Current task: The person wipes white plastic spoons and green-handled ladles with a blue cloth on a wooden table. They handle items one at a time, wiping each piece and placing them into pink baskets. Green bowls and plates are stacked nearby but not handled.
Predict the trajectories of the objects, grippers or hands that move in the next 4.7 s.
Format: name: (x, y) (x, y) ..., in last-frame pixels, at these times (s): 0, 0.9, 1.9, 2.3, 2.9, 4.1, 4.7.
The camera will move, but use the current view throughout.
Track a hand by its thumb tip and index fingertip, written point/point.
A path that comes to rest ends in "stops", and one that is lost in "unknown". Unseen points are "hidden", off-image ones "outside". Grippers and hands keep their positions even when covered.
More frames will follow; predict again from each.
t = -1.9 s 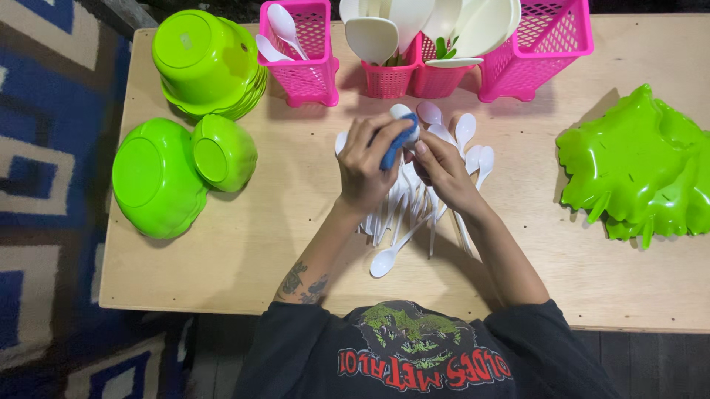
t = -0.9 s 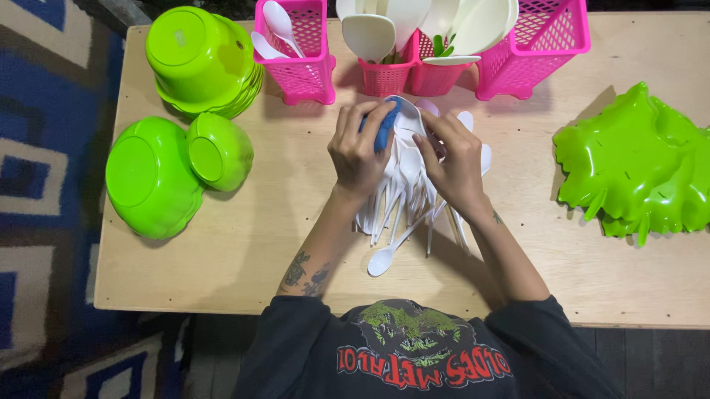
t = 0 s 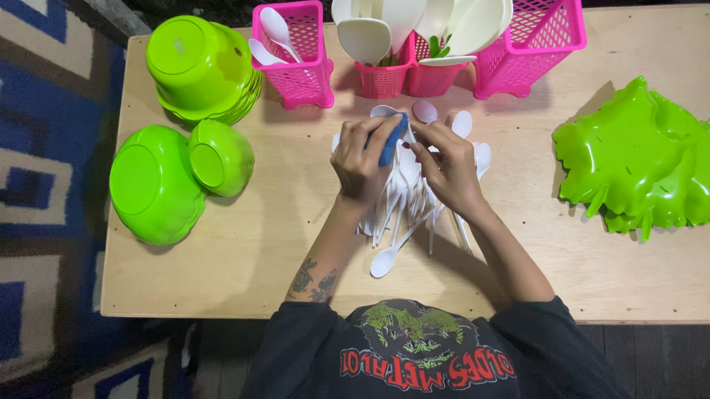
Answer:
blue cloth: (393, 140) (376, 136) (394, 150) (397, 173) (399, 160) (256, 179) (257, 165)
white plastic spoon: (407, 131) (404, 129) (430, 110) (427, 125) (431, 128) hidden hidden
left hand: (394, 136)/(397, 115) (386, 134)/(383, 117) (404, 155)/(397, 132) (416, 161)/(419, 151) (421, 158)/(411, 147) (247, 151)/(257, 146) (242, 136)/(247, 135)
right hand: (417, 146)/(411, 122) (413, 146)/(408, 122) (428, 116)/(437, 98) (431, 121)/(435, 105) (453, 129)/(438, 82) unknown

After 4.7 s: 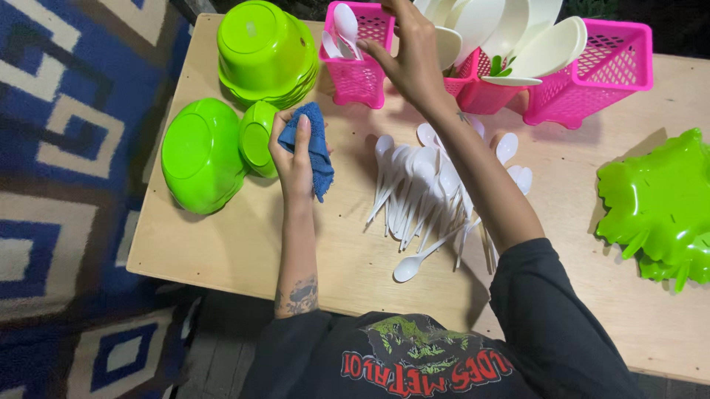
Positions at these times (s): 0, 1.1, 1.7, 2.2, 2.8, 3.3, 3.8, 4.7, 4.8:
blue cloth: (313, 146) (433, 129) (431, 118) (451, 141) (471, 134) (486, 115) (485, 112) (485, 151) (489, 156)
white plastic spoon: hidden (465, 128) (459, 125) (471, 127) (492, 92) (513, 95) (509, 104) (463, 144) (459, 144)
left hand: (305, 116)/(308, 116) (447, 125)/(439, 115) (440, 116)/(437, 99) (455, 124)/(448, 96) (443, 115)/(457, 105) (448, 120)/(475, 106) (443, 121)/(466, 113) (428, 120)/(432, 139) (425, 117)/(425, 135)
right hand: (361, 40)/outside (468, 141)/(473, 128) (463, 142)/(460, 126) (479, 141)/(471, 122) (453, 147)/(478, 108) (483, 136)/(485, 112) (487, 135)/(486, 112) (484, 149)/(489, 132) (486, 153)/(492, 133)

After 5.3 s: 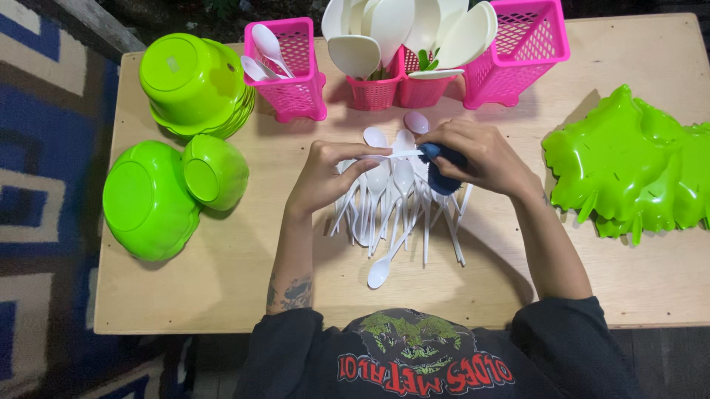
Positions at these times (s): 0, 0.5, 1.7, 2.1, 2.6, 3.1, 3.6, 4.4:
blue cloth: (442, 168) (397, 128) (461, 97) (393, 144) (406, 140) (414, 131) (426, 123) (387, 143)
white plastic spoon: (395, 155) (431, 107) (419, 119) (425, 107) (432, 114) (425, 111) (414, 117) (423, 104)
left hand: (376, 159)/(385, 146) (367, 124)/(398, 119) (384, 145)/(398, 130) (380, 139)/(401, 119) (389, 148)/(402, 126) (384, 146)/(396, 127) (383, 151)/(393, 131) (362, 136)/(397, 119)
right hand: (439, 162)/(426, 138) (407, 151)/(401, 133) (452, 112)/(450, 103) (392, 165)/(387, 159) (406, 157)/(402, 151) (418, 143)/(415, 140) (433, 138)/(426, 126) (391, 161)/(384, 155)

